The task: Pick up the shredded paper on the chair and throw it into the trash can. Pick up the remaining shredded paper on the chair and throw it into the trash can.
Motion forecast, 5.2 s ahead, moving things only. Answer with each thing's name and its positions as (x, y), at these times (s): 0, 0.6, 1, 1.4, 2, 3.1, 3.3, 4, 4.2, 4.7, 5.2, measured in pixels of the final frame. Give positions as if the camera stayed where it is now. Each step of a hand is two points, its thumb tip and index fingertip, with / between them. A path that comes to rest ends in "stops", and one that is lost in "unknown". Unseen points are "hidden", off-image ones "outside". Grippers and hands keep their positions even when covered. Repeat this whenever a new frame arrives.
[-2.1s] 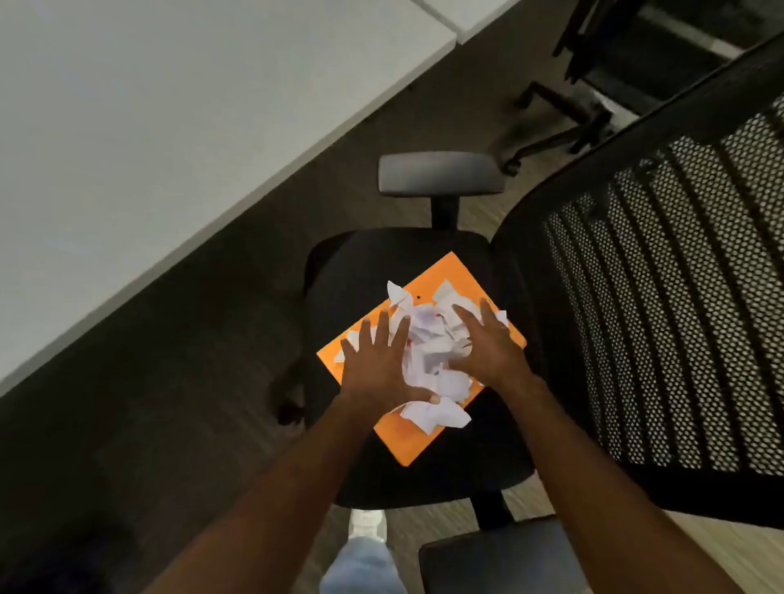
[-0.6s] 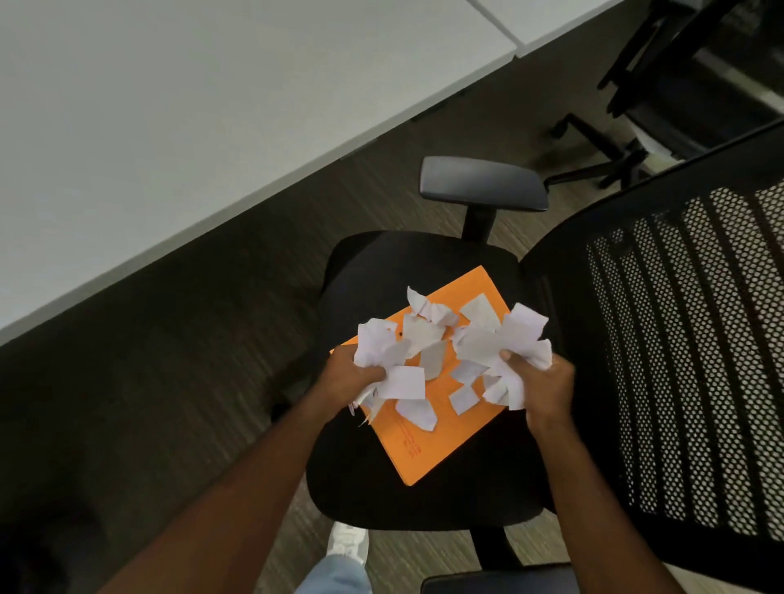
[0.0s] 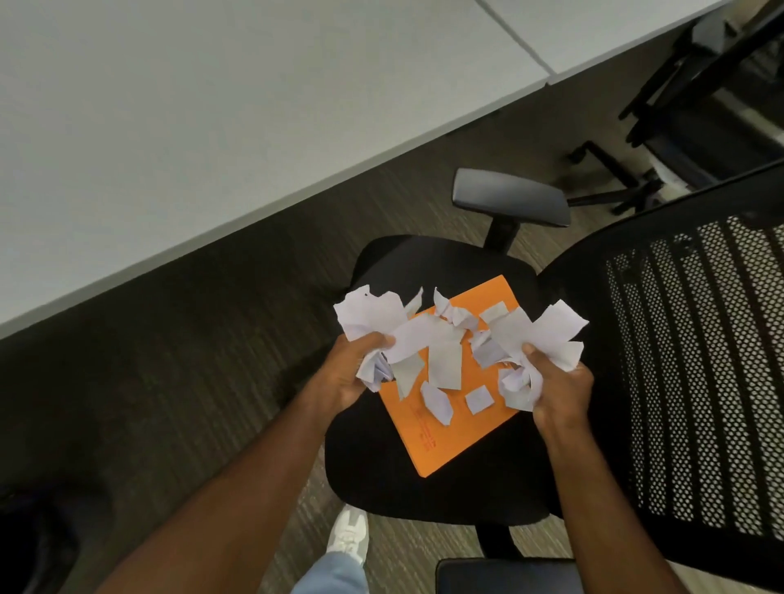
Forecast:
large bunch of white paper scraps: (382, 337) (217, 358) outside outside outside hidden hidden hidden hidden hidden hidden
large bunch of white paper scraps: (532, 347) (369, 308) (125, 371) outside outside hidden hidden hidden hidden hidden hidden
left hand: (399, 341)/(396, 322) (218, 363)/(232, 341) outside outside outside outside (80, 425)/(46, 389) (464, 372)/(468, 318) (456, 374)/(474, 308) (446, 354)/(457, 327) (446, 350)/(443, 343)
right hand: (523, 344)/(542, 337) (372, 305)/(379, 301) (114, 380)/(137, 364) outside outside outside/(18, 419) (115, 391)/(120, 332) (496, 376)/(512, 336) (486, 369)/(503, 318) (484, 358)/(486, 323) (496, 339)/(489, 333)

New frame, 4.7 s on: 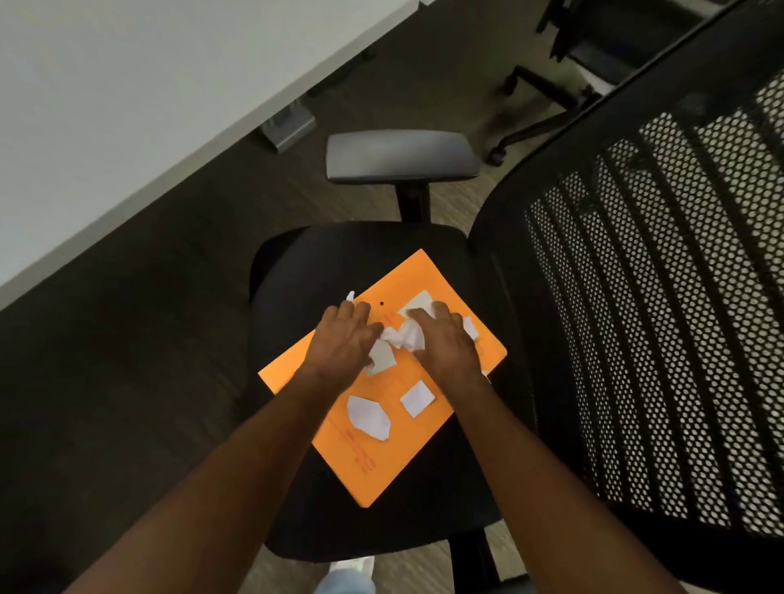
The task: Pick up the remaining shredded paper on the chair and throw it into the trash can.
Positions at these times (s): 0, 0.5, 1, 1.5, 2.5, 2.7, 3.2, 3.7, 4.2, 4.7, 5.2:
small bunch of white paper scraps: (377, 347) (371, 337) (315, 343) (17, 456) outside outside hidden hidden hidden hidden hidden
small bunch of white paper scraps: (412, 333) (416, 334) (412, 311) (140, 382) outside outside hidden hidden hidden hidden hidden
few white paper scraps: (369, 418) (369, 418) (369, 418) (369, 418) (369, 418) (369, 418) (369, 418) (369, 418) (369, 418) (370, 415) (419, 319)
few white paper scraps: (419, 398) (419, 398) (419, 398) (419, 398) (419, 398) (419, 398) (419, 398) (419, 398) (419, 398) (422, 385) (429, 378)
left hand: (370, 357)/(378, 322) (367, 353)/(363, 345) (321, 360)/(305, 368) (19, 477)/outside outside outside outside (55, 460)/(16, 410) (372, 422)/(371, 356) (363, 416)/(374, 388) (415, 333)/(412, 316)
right hand: (417, 349)/(412, 308) (422, 327)/(413, 321) (402, 314)/(404, 302) (137, 387)/(131, 376) outside outside outside (72, 420)/(81, 343) (430, 354)/(455, 326) (408, 405)/(433, 367) (420, 394)/(431, 367)

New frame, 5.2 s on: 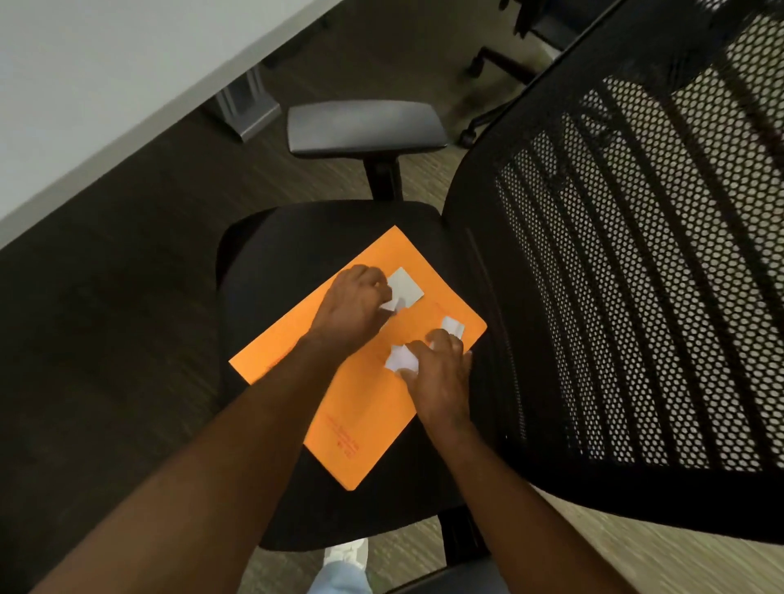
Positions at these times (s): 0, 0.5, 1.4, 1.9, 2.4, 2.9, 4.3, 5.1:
few white paper scraps: (394, 295) (411, 311) (366, 310) (327, 316) (281, 322) outside hidden hidden
few white paper scraps: (409, 355) (419, 349) (398, 365) (398, 368) (335, 321) outside hidden hidden
left hand: (392, 310)/(388, 294) (398, 309)/(402, 300) (349, 328)/(355, 314) (364, 321)/(369, 312) (290, 311)/(276, 325) outside outside outside
right hand: (400, 372)/(410, 345) (402, 367)/(399, 356) (405, 360)/(397, 364) (404, 364)/(398, 364) (348, 312)/(335, 317) (48, 452)/(22, 469) outside outside

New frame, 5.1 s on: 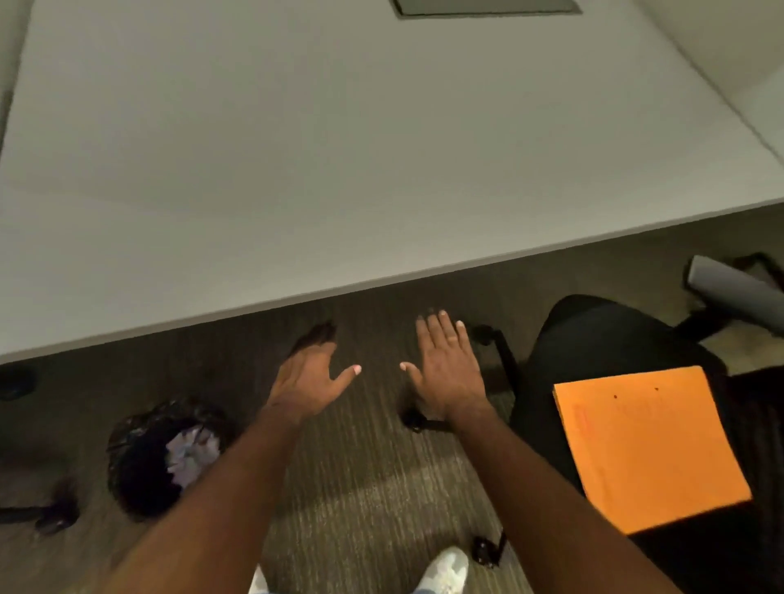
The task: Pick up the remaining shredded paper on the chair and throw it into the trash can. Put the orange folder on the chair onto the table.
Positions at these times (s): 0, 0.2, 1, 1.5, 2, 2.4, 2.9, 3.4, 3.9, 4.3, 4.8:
orange folder: (652, 445) (652, 445) (649, 449) (640, 447) (590, 358) (516, 306) (392, 169) (314, 31) (327, 36) (327, 46) (334, 78)
left hand: (355, 366)/(332, 338) (470, 354)/(452, 304) (659, 390)/(629, 371) (621, 384)/(619, 391) (542, 323)/(545, 330) (446, 295)/(451, 301) (220, 113)/(232, 131) outside outside outside (271, 1)/(265, 6)
right hand: (402, 356)/(423, 314) (510, 360)/(535, 320) (701, 490)/(706, 511) (698, 494)/(699, 494) (679, 372)/(687, 363) (639, 281)/(642, 267) (570, 54)/(571, 25) outside outside outside outside

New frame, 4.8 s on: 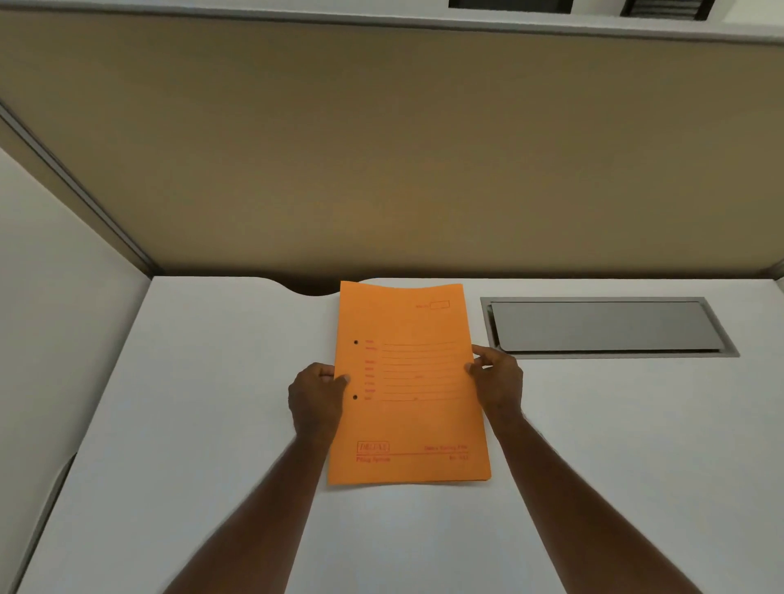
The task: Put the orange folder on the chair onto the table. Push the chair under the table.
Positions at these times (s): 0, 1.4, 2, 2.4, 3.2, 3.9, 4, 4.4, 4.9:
orange folder: (407, 381) (412, 335) stops
left hand: (346, 375)/(339, 377) outside/(202, 519) unknown
right hand: (468, 361)/(467, 347) outside/(378, 524) unknown

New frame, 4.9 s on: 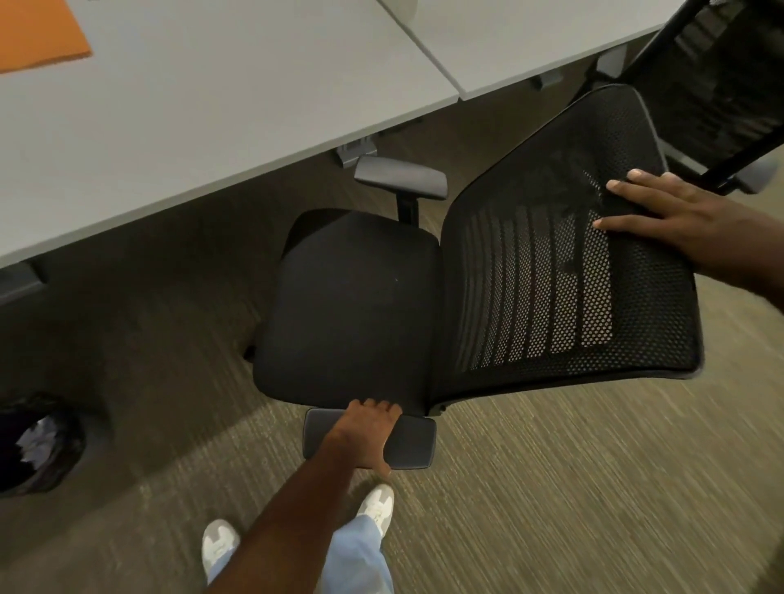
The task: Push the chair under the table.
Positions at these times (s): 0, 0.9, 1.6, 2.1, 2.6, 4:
black mesh office chair: (456, 300) (349, 303) (235, 313) (148, 330) (123, 282) (123, 282)
left hand: (387, 470)/(397, 410) (261, 431)/(246, 401) (78, 401)/(134, 380) (79, 327)/(97, 345) (41, 246)/outside outside
right hand: (663, 247)/(599, 213) (474, 308)/(433, 260) (250, 372)/(238, 340) (109, 422)/(123, 324) (137, 196)/(152, 99) (31, 52)/outside

